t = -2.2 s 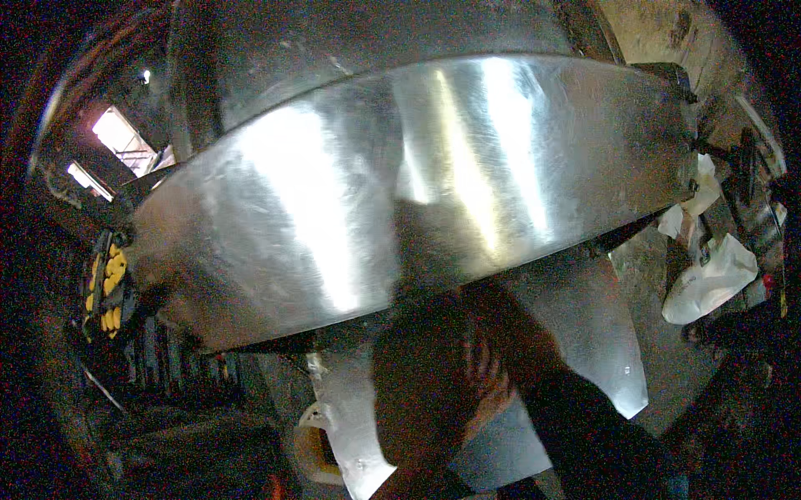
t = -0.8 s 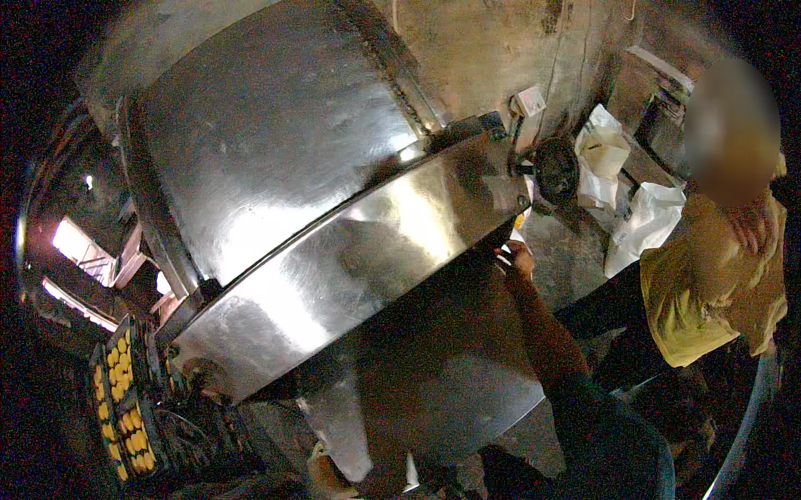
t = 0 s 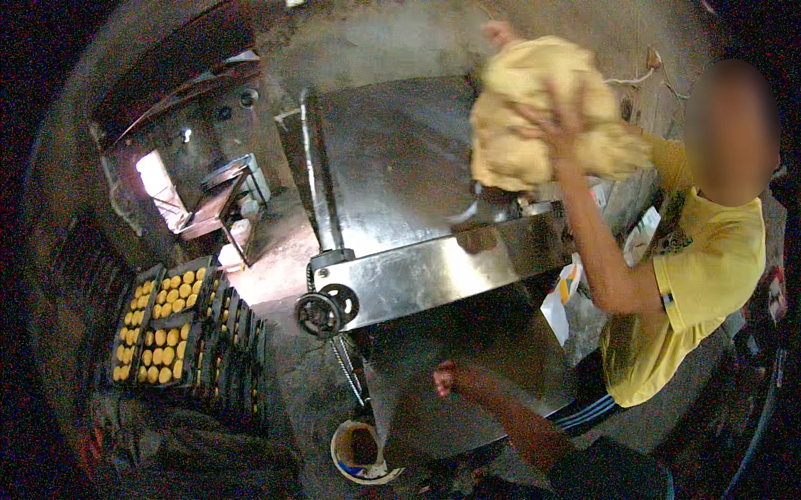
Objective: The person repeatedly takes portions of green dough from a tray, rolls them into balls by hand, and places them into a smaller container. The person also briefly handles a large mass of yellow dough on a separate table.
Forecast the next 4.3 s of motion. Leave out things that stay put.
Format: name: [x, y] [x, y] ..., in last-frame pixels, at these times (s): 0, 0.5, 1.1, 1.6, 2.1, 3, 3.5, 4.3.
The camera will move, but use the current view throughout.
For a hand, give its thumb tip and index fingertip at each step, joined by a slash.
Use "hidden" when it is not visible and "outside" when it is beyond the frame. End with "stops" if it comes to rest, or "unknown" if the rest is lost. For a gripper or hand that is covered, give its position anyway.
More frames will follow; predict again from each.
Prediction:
large mass of yellow dough: [544, 112] [544, 112] [544, 112] [544, 112] [544, 112] [544, 112] [544, 112] [428, 203]
left hand: [382, 443]/[372, 434] [366, 463]/[364, 455] outside [318, 436]/[306, 421] [345, 313]/[323, 296] [345, 303]/[326, 300] [347, 302]/[327, 301] [338, 310]/[320, 303]
right hand: [442, 367]/[439, 372] [426, 379]/[429, 383] [359, 429]/[361, 433] [367, 396]/[375, 405] [431, 102]/[427, 94] [404, 97]/[403, 84] [337, 158]/[335, 140] [432, 172]/[427, 177]

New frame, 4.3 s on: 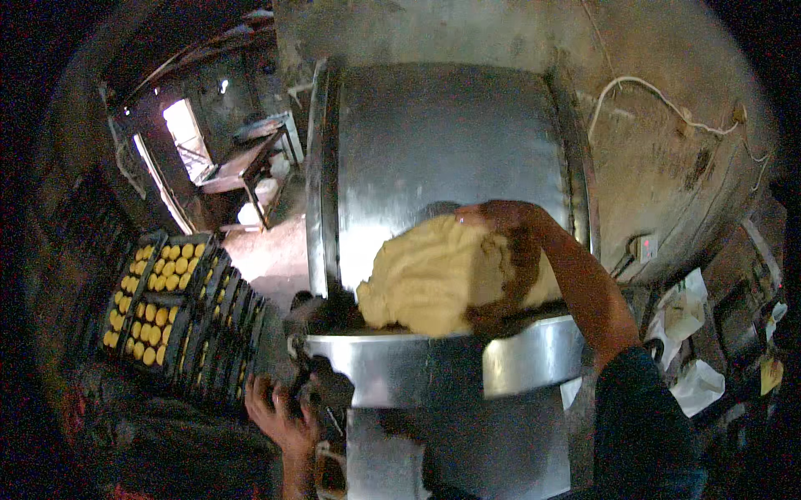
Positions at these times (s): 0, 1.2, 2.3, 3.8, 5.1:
large mass of yellow dough: [451, 275] outside stops
black metal handwheel: [290, 405] [304, 424] [280, 393] hidden hidden
black metal handwheel: hidden [653, 381] [657, 428] hidden hidden
left hand: [301, 398]/[280, 386] [308, 416]/[301, 390] [292, 372]/[257, 366] outside unknown
right hand: [471, 214]/[462, 214] [633, 341]/[659, 327] [634, 366]/[635, 346] outside outside

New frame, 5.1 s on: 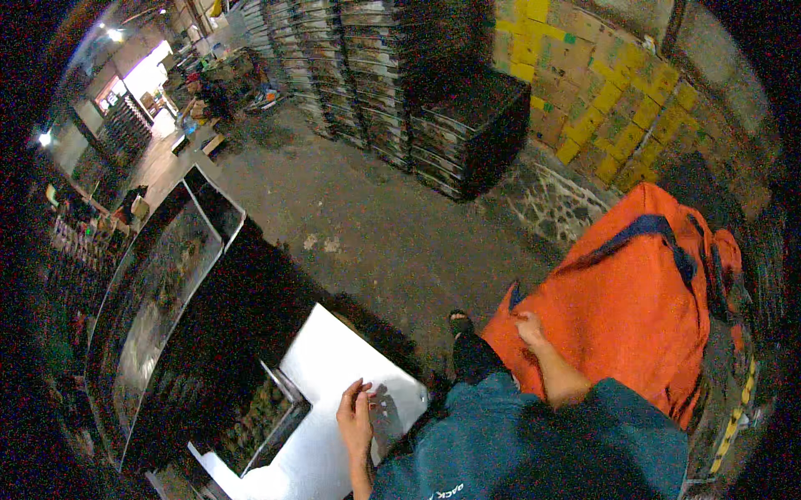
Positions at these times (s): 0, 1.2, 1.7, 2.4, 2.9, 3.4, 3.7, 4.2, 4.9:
black rectangular baking tray: [476, 100] [476, 100] [477, 96] [486, 102] [486, 170] [485, 443] outside outside outside
left hand: [362, 393]/[361, 381] [463, 132]/[452, 134] [458, 137]/[439, 130] [512, 118]/[492, 91] [552, 275]/[548, 291] [533, 417]/[529, 423] [607, 468]/[609, 473] [642, 479]/[670, 476] outside
right hand: [516, 323]/[519, 316] [581, 186]/[578, 182] [534, 137]/[529, 138] [531, 138]/[527, 144] [474, 145]/[468, 156] [337, 252]/[325, 260] [330, 464]/[331, 468] outside outside

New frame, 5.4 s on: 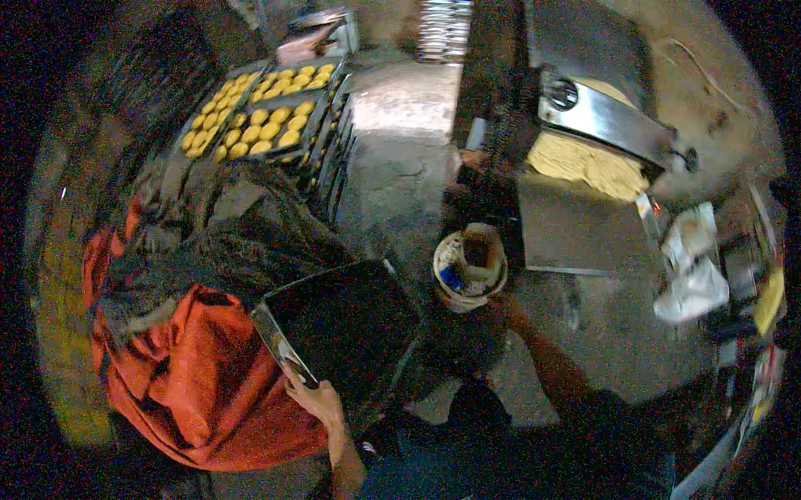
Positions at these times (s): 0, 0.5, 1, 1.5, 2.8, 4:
large mass of yellow dough: [586, 165] [586, 165] [586, 165] [586, 165] [586, 165] [545, 102]
black rectangular baking tray: [344, 337] [358, 343] [381, 335] [369, 315] stops
left hand: [323, 385]/[286, 363] [346, 412]/[320, 409] [372, 414]/[355, 416] [437, 448]/[434, 446] [472, 493]/[463, 492] [504, 151]/[483, 152]
right hand: [491, 309]/[491, 302] [471, 249]/[470, 246] [478, 234]/[476, 233] [368, 275]/[370, 278] [301, 378]/[295, 377] [601, 159]/[604, 159]

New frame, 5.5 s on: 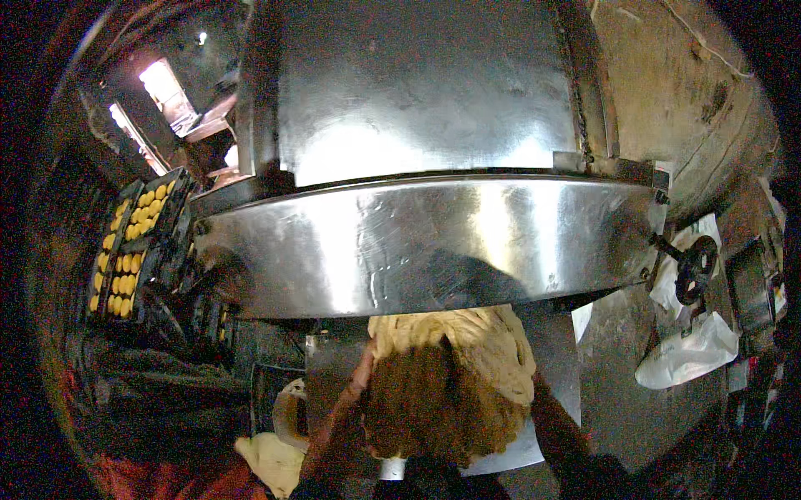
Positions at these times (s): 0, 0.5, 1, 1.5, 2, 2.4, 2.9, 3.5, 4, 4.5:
large mass of yellow dough: [448, 381] [477, 399] outside [449, 71] [448, 80] [443, 92] stops
black metal handwheel: [169, 312] [169, 312] [169, 312] [169, 312] [169, 312] [169, 312] [169, 312] [185, 302] [196, 309] [193, 298]
left hand: [377, 353]/[366, 340] [408, 407]/[403, 395] unknown
right hand: [509, 348]/[506, 350] [557, 437]/[547, 435] outside [428, 104]/[438, 82] [383, 118]/[389, 90] [438, 263]/[432, 217] [579, 401]/[575, 396] [381, 376]/[375, 361] [345, 301]/[345, 294] [436, 367]/[424, 366]

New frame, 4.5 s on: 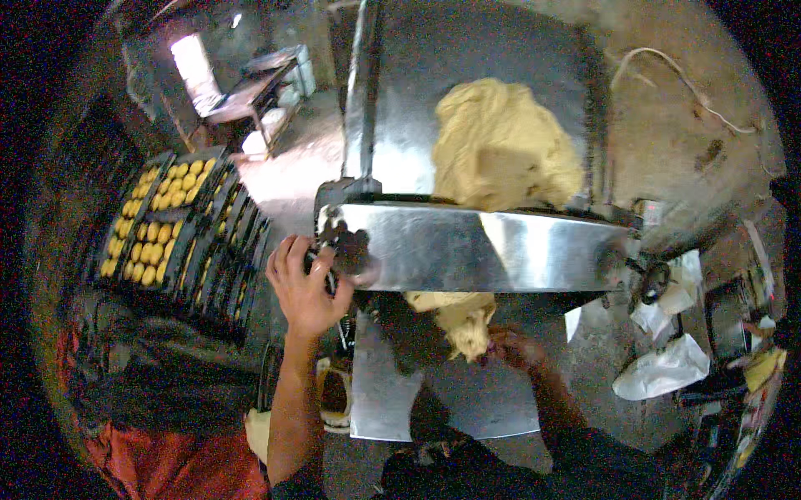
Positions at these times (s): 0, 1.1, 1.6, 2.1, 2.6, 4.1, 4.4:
large mass of yellow dough: [504, 147] [504, 147] [501, 152] [511, 158] [513, 165] hidden hidden
black metal handwheel: [315, 266] [289, 277] [305, 280] [313, 265] [299, 244] hidden hidden
left hand: [342, 275]/[330, 252] [325, 275]/[300, 244] [333, 279]/[313, 248] [337, 272]/[321, 241] [386, 434]/[386, 422] outside outside
right hand: [488, 328]/[476, 329] [633, 281]/[653, 258] [505, 144]/[522, 109] [439, 184]/[450, 146] outside unknown

